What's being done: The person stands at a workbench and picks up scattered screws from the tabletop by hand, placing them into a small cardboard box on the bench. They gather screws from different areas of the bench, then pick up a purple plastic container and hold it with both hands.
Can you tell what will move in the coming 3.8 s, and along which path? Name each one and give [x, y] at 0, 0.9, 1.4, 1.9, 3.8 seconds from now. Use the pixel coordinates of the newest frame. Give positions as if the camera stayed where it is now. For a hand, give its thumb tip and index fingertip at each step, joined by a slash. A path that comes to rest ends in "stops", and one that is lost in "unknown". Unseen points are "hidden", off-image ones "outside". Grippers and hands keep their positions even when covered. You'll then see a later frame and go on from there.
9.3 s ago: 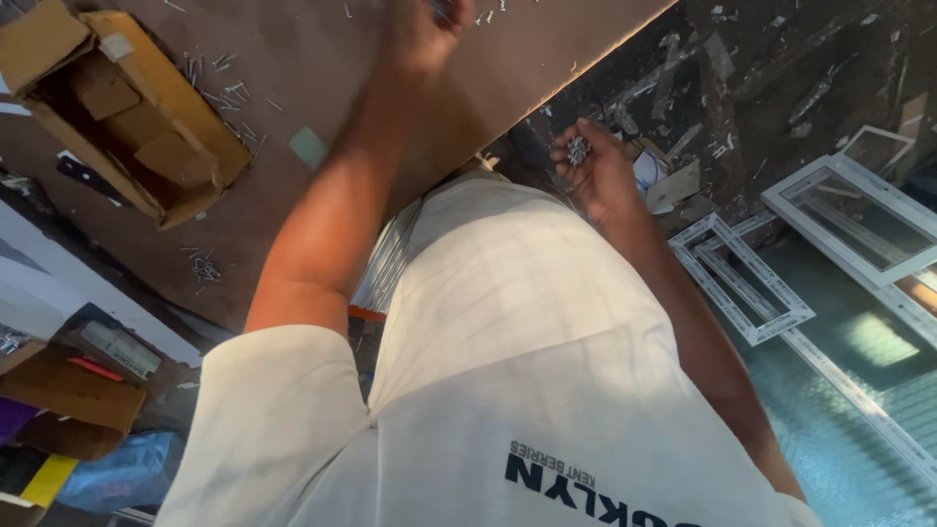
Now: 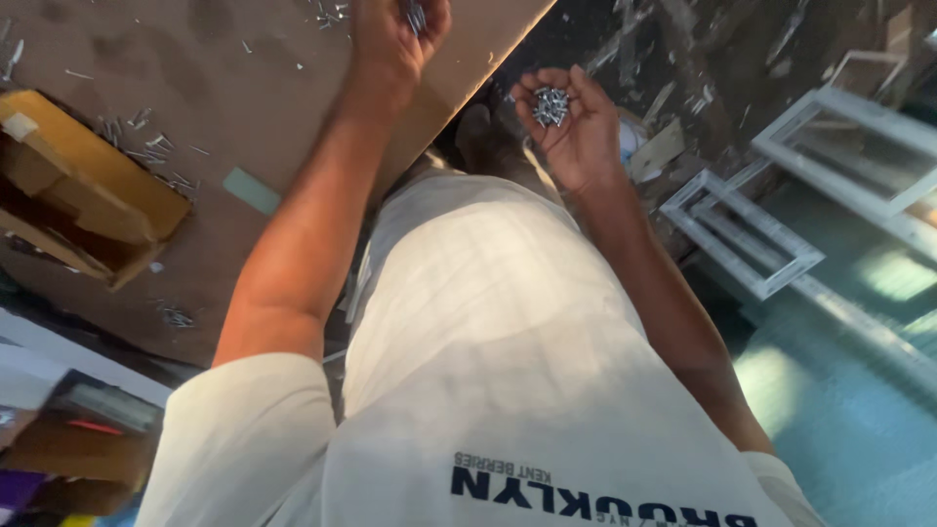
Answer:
handful of small silver screws: [550, 105] [569, 115] [487, 109] hidden [396, 164]
small white carton with blue-green logo: [108, 403] hidden hidden hidden [13, 379]
left hand: outside [516, 66]/[535, 42] [442, 90]/[466, 79] [411, 131]/[401, 115] [14, 379]/outside
right hand: [580, 67]/[546, 78] [615, 143]/[567, 138] [501, 83]/[466, 86] [342, 120]/[328, 144] [363, 141]/[382, 157]

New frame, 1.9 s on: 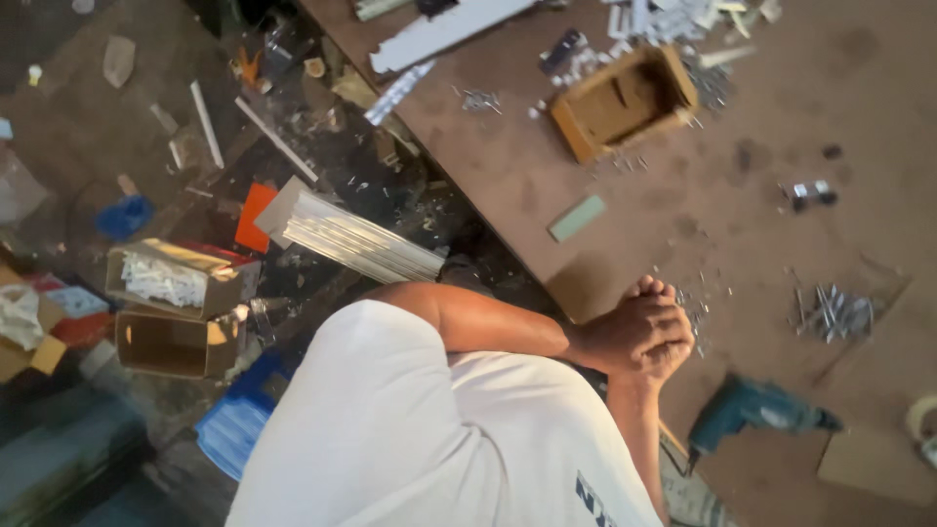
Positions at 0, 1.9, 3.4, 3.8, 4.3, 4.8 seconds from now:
small white carton with blue-green logo: hidden outside [481, 96] [604, 258] [598, 315] [618, 313]
left hand: [673, 350]/[681, 344] outside [464, 123]/[478, 69] [572, 286]/[609, 235] [586, 302]/[579, 280] [596, 330]/[620, 289]
right hand: [677, 300]/[657, 284] [591, 287]/[579, 300] [586, 278]/[572, 302] [596, 278]/[582, 306] [609, 318]/[594, 338] [619, 318]/[599, 339]

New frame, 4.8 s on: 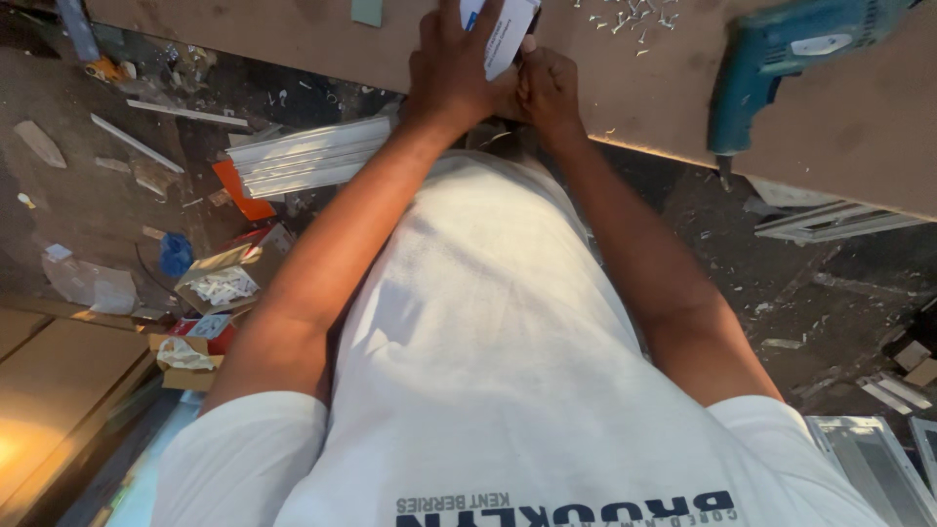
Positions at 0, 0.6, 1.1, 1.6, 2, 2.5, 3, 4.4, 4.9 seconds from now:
handful of small silver screws: hidden hidden [574, 85] [501, 41] [466, 18] outside outside [440, 34] [447, 52]
small white carton with blue-green logo: [499, 29] [511, 18] outside outside outside outside outside outside outside
left hand: [511, 72]/outside [529, 71]/outside outside outside outside outside outside unknown
right hand: [528, 31]/[526, 80] [545, 34]/[536, 68] [585, 20]/[582, 63] outside/[501, 20] outside outside outside outside/[434, 8] [449, 3]/[440, 22]

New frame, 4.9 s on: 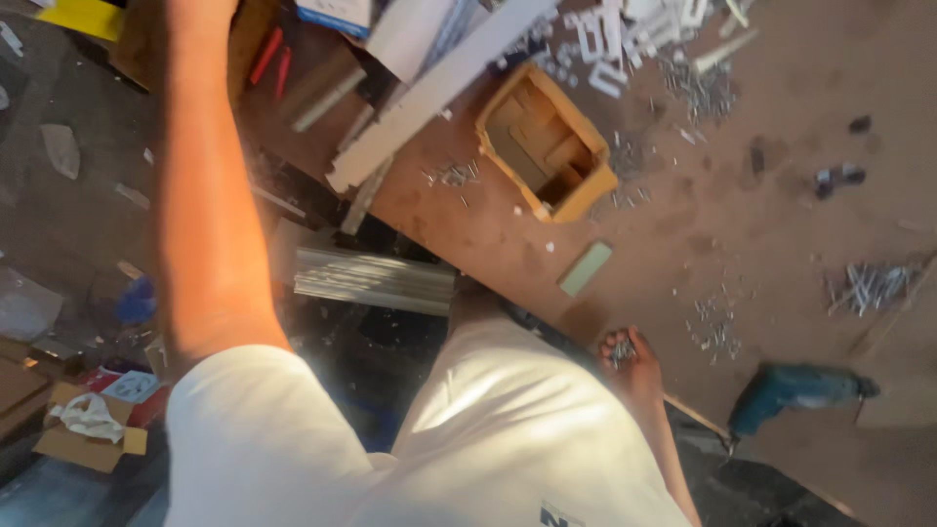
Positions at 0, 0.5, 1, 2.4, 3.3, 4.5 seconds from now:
handful of small silver screws: [622, 350] [638, 375] [683, 419] hidden hidden hidden
small open cardboard box full of screws: hidden [399, 152] [633, 323] [622, 329] stops
black power cord with plug: hidden hidden [631, 309] [503, 258] [534, 276] [534, 276]
right hand: [632, 323]/[624, 331] [655, 355]/[640, 360] [703, 407]/[687, 402] [659, 352]/[681, 335] [728, 378]/[733, 377] [743, 360]/[744, 365]

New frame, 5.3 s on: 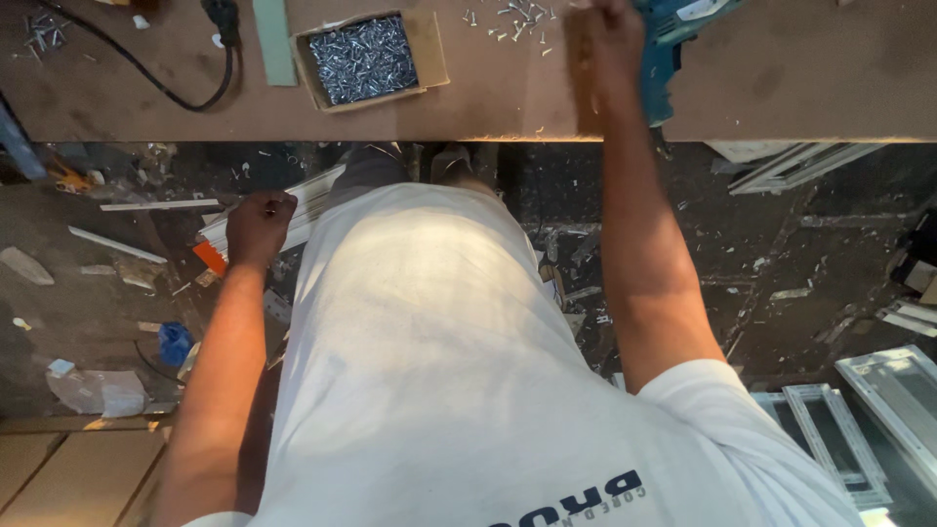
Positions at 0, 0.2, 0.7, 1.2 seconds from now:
right hand: outside outside/[596, 11] outside/[585, 6] [534, 28]/[544, 26]

